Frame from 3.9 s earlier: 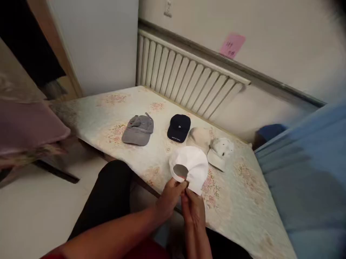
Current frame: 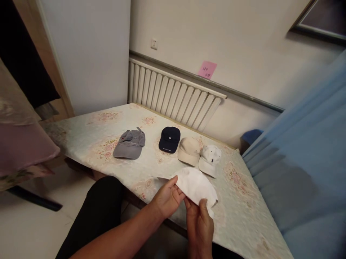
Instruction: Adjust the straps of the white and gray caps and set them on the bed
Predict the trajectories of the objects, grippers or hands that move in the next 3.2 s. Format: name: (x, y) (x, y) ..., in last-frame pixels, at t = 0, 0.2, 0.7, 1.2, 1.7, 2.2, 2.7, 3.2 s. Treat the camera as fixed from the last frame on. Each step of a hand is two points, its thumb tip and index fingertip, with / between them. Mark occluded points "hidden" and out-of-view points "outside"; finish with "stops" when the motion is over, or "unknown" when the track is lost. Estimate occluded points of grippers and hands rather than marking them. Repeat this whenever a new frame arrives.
white CK baseball cap: (193, 187) (191, 184) (189, 187) (189, 187) (188, 186) (190, 189) (182, 192) (171, 176)
left hand: (178, 176)/(183, 175) (176, 177)/(179, 174) (183, 186)/(186, 179) (179, 185)/(179, 172) (180, 188)/(185, 173) (157, 166)/(179, 170) (169, 170)/(180, 176) (162, 159)/(174, 163)
right hand: (205, 194)/(205, 184) (207, 194)/(208, 184) (197, 195)/(200, 188) (199, 195)/(201, 186) (198, 193)/(198, 187) (205, 195)/(202, 187) (201, 188)/(192, 185) (186, 176)/(180, 174)

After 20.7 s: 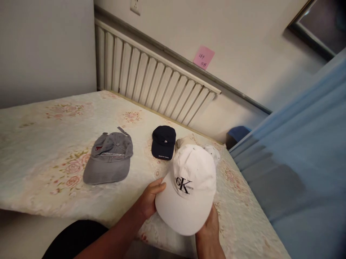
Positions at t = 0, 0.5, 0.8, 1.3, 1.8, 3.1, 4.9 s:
white CK baseball cap: (188, 189) (181, 191) (178, 197) (176, 204) (175, 208) (184, 211) hidden
left hand: (168, 185)/(173, 178) (166, 185)/(173, 175) (165, 178)/(177, 181) (163, 175)/(178, 179) (162, 175)/(178, 179) (169, 185)/(176, 178) (193, 209)/(195, 203)
right hand: (205, 187)/(197, 182) (199, 196)/(196, 187) (197, 201)/(194, 192) (193, 201)/(187, 198) (192, 202)/(187, 199) (201, 214)/(201, 203) unknown

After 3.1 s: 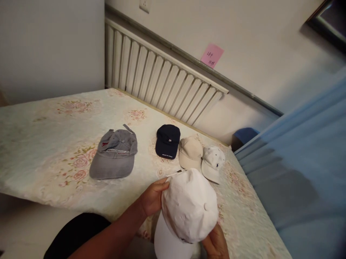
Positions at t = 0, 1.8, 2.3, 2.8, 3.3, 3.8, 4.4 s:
white CK baseball cap: (187, 211) hidden hidden hidden (211, 196) stops
left hand: (172, 184)/(179, 177) (195, 210)/(198, 203) (194, 211)/(196, 204) (193, 214)/(193, 211) (167, 197)/(167, 195) (157, 207)/(158, 202) (186, 214)/(182, 203)

